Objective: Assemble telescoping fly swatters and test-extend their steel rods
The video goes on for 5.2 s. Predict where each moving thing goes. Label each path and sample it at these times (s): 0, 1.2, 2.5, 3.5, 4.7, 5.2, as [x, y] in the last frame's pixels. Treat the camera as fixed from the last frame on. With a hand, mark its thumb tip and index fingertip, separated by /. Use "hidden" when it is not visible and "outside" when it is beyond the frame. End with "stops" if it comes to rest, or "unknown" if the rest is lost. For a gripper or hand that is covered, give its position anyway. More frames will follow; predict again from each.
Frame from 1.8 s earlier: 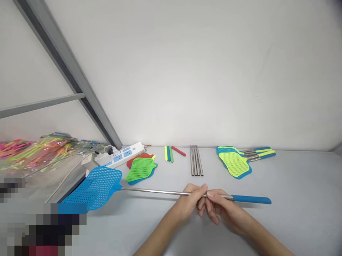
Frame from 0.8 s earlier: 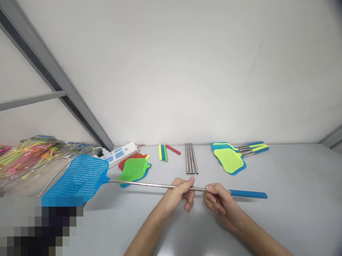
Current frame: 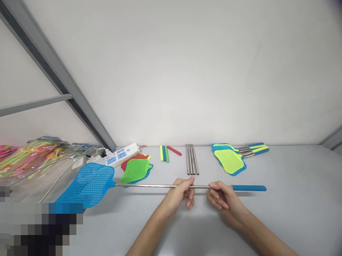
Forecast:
blue telescoping fly swatter: [159, 186] [147, 189] [150, 193] [150, 190] [151, 184] [158, 182]
left hand: [194, 175]/[190, 199] [202, 184]/[200, 202] [203, 184]/[205, 203] [204, 186]/[205, 207] [197, 181]/[190, 196] [196, 181]/[189, 196]
right hand: [210, 183]/[219, 198] [209, 181]/[210, 208] [208, 183]/[211, 206] [207, 188]/[214, 208] [210, 180]/[212, 201] [206, 183]/[217, 199]

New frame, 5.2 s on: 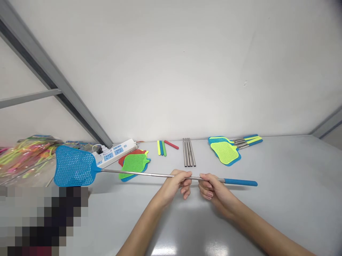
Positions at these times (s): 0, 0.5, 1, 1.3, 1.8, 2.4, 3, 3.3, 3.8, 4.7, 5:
blue telescoping fly swatter: [155, 175] [154, 175] [151, 171] [160, 169] [150, 172] [153, 177] [151, 176] [150, 174] [147, 171] [143, 169] [142, 169]
left hand: [192, 172]/[185, 186] [188, 170]/[180, 184] [181, 167]/[170, 179] [181, 166]/[172, 179] [194, 171]/[192, 190] [195, 174]/[189, 192] [192, 174]/[184, 189] [187, 171]/[178, 184] [178, 167]/[167, 179] [174, 165]/[162, 177] [173, 165]/[161, 177]
right hand: [201, 174]/[212, 188] [204, 173]/[216, 185] [208, 168]/[220, 179] [208, 168]/[218, 181] [200, 174]/[206, 191] [200, 176]/[205, 192] [200, 175]/[210, 190] [203, 173]/[213, 186] [207, 169]/[218, 179] [209, 167]/[220, 177] [209, 166]/[221, 176]

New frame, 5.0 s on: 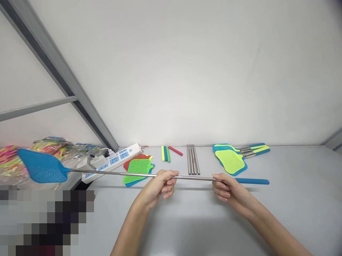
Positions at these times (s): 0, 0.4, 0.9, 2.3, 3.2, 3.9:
blue telescoping fly swatter: [148, 175] [147, 175] [153, 177] [158, 153] [148, 148] [156, 145]
left hand: [178, 172]/[166, 184] [174, 171]/[162, 183] [181, 170]/[172, 185] [186, 140]/[190, 152] [180, 137]/[180, 148] [176, 134]/[175, 145]
right hand: [215, 175]/[227, 186] [218, 174]/[230, 184] [223, 170]/[235, 181] [235, 138]/[242, 145] [239, 137]/[244, 146] [255, 137]/[261, 144]

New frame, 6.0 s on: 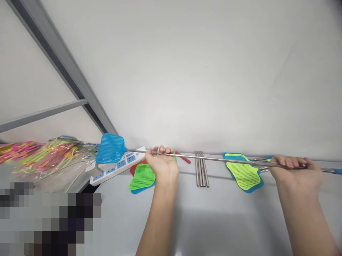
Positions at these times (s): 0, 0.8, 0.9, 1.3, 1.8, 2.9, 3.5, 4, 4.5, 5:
blue telescoping fly swatter: [214, 159] [237, 153] [237, 154] [237, 155] [232, 157] [232, 157] [233, 157] [234, 158] [238, 157] [244, 159]
left hand: [156, 148]/[159, 149] [195, 147]/[198, 144] [195, 146]/[199, 144] [169, 141]/[171, 140] [152, 140]/[168, 134] [159, 142]/[173, 137] [161, 141]/[177, 137] [158, 143]/[178, 137] [156, 149]/[179, 139] [163, 148]/[181, 141]
right hand: [301, 161]/[308, 165] [233, 145]/[226, 144] [231, 145]/[223, 144] [236, 144]/[225, 151] [234, 149]/[228, 165] [236, 150]/[232, 170] [237, 150]/[232, 170] [238, 150]/[233, 170] [241, 149]/[237, 165] [240, 151]/[236, 171]

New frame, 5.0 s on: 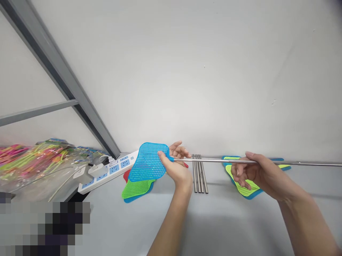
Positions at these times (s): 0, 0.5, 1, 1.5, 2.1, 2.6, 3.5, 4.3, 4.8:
blue telescoping fly swatter: [251, 162] [252, 162] [254, 161] [259, 162] [269, 164] [268, 164] [269, 167] [267, 169] [272, 166]
left hand: [160, 151]/[180, 143] [161, 152]/[186, 145] [161, 154]/[187, 148] [166, 153]/[192, 149] [178, 152]/[207, 151] [179, 151]/[209, 153] [175, 151]/[205, 154] [174, 152]/[203, 154] [181, 152]/[210, 149]
right hand: [246, 153]/[243, 176] [244, 153]/[242, 178] [240, 153]/[239, 177] [237, 153]/[234, 178] [233, 155]/[226, 178] [233, 154]/[225, 178] [235, 155]/[223, 179] [237, 156]/[224, 181] [237, 155]/[225, 180]

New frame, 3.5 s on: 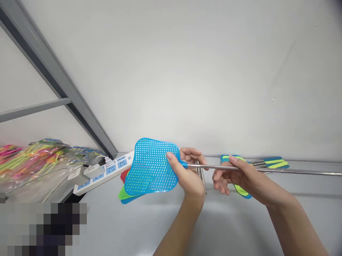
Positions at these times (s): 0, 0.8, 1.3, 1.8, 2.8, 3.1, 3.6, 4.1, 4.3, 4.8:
blue telescoping fly swatter: [259, 170] [258, 172] [262, 169] [267, 171] [272, 176] [268, 172] [249, 156] [247, 159] [254, 162] [254, 163]
left hand: [168, 154]/[198, 156] [167, 154]/[196, 156] [174, 154]/[204, 151] [183, 152]/[215, 150] [189, 150]/[218, 155] [182, 146]/[203, 148] [155, 142]/[167, 147] [144, 149]/[159, 134] [152, 155]/[164, 138] [156, 160]/[164, 143]
right hand: [228, 157]/[216, 181] [230, 158]/[217, 183] [230, 157]/[218, 182] [227, 157]/[220, 185] [214, 157]/[221, 184] [216, 154]/[232, 172] [247, 142]/[257, 162] [252, 145]/[256, 170] [257, 149]/[261, 177] [257, 148]/[264, 177]

